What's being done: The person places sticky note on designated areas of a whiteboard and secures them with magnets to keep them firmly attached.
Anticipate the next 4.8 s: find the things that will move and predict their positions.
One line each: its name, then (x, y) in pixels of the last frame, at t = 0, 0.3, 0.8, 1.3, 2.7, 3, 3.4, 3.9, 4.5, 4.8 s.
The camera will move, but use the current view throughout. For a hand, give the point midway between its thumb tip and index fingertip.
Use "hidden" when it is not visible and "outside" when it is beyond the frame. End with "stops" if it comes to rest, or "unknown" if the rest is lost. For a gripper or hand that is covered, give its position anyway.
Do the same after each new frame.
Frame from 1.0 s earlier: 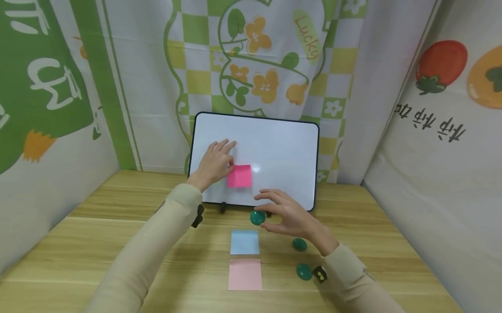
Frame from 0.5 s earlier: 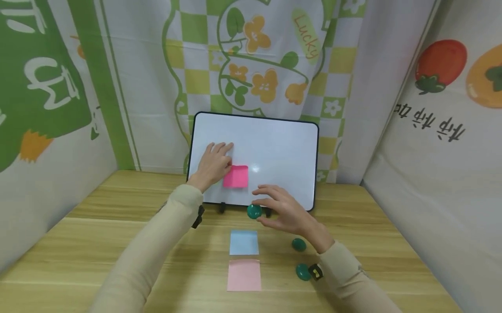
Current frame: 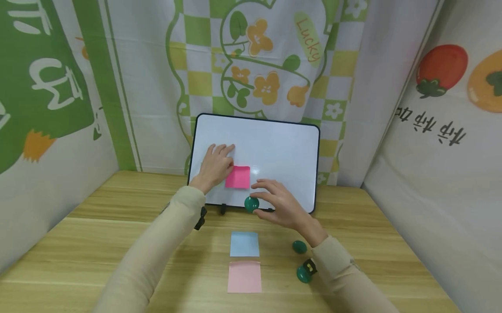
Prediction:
round green magnet: (252, 204) (250, 198) (249, 193) (246, 183) (240, 171) stops
right hand: (246, 204) (244, 197) (243, 192) (240, 184) (234, 171) stops

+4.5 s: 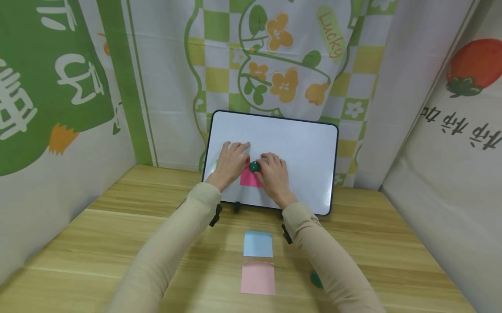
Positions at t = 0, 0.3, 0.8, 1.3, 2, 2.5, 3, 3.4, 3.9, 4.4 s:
left hand: (242, 162) (242, 162) (243, 163) (244, 165) (244, 177) (243, 184) (242, 190) (243, 199) (245, 212) (247, 224)
right hand: (249, 167) (249, 167) (252, 169) (257, 170) (259, 177) (262, 183) (266, 190) (269, 194) (272, 202) (274, 210)

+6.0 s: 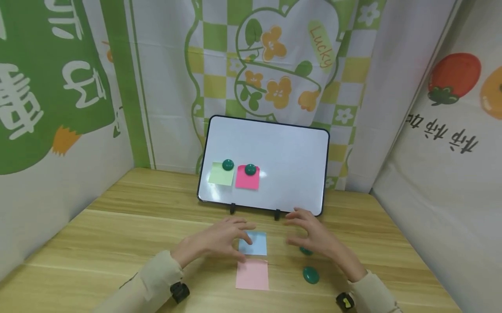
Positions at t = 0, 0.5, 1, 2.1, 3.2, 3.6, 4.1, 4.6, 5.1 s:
round green magnet: (311, 275) (311, 275) (311, 275) (311, 275) (311, 274) (310, 274) (306, 272) (303, 267) (300, 260)
left hand: (242, 251) (237, 258) (234, 258) (235, 257) (235, 257) (235, 257) (235, 256) stops
right hand: (278, 230) (278, 237) (281, 247) (292, 262) (301, 272) (301, 272) (296, 268) (294, 264) (291, 258)

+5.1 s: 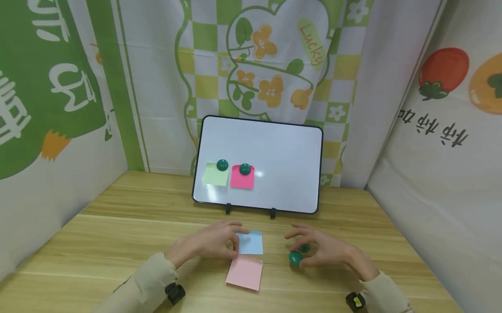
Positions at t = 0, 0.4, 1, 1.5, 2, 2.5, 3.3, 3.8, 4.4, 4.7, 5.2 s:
pale pink sticky note: (245, 273) (247, 269) (251, 258) (256, 244) (260, 233) (264, 220) (269, 201) (270, 189) (268, 182) (269, 180) (271, 179)
round green magnet: (296, 258) (294, 254) (291, 245) (288, 238) (286, 230) (282, 225) (279, 211) (278, 209) stops
left hand: (231, 253) (233, 250) (235, 240) (240, 229) (243, 220) (247, 208) (251, 190) (251, 179) (251, 172) (252, 169) (254, 167)
right hand: (287, 256) (284, 252) (282, 244) (279, 237) (277, 230) (273, 224) (272, 210) (270, 209) stops

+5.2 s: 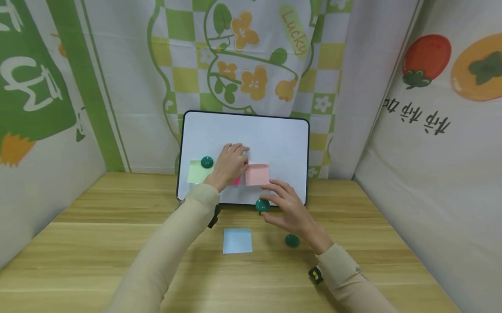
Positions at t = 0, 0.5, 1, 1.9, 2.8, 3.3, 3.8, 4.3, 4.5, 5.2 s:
round green magnet: (262, 205) (262, 204) (263, 199) (265, 187) (263, 172) (259, 169) (260, 167) stops
right hand: (255, 205) (255, 204) (255, 200) (258, 186) (255, 172) (252, 169) stops

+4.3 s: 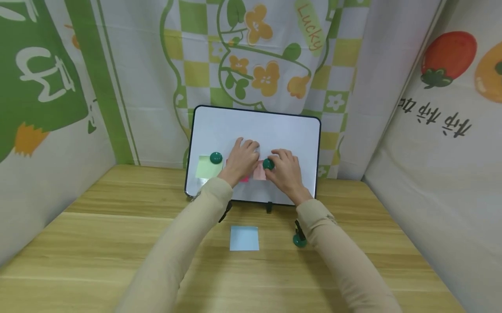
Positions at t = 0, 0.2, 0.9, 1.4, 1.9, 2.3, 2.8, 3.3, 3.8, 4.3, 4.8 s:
left hand: (251, 158) (251, 158) (251, 158) (252, 158) (250, 160) (249, 163) (245, 168) (243, 174) (240, 181) (237, 186) (236, 193)
right hand: (260, 164) (259, 163) (258, 164) (259, 164) (265, 165) (265, 168) (265, 175) (266, 184) (268, 189) (270, 194) (272, 197)

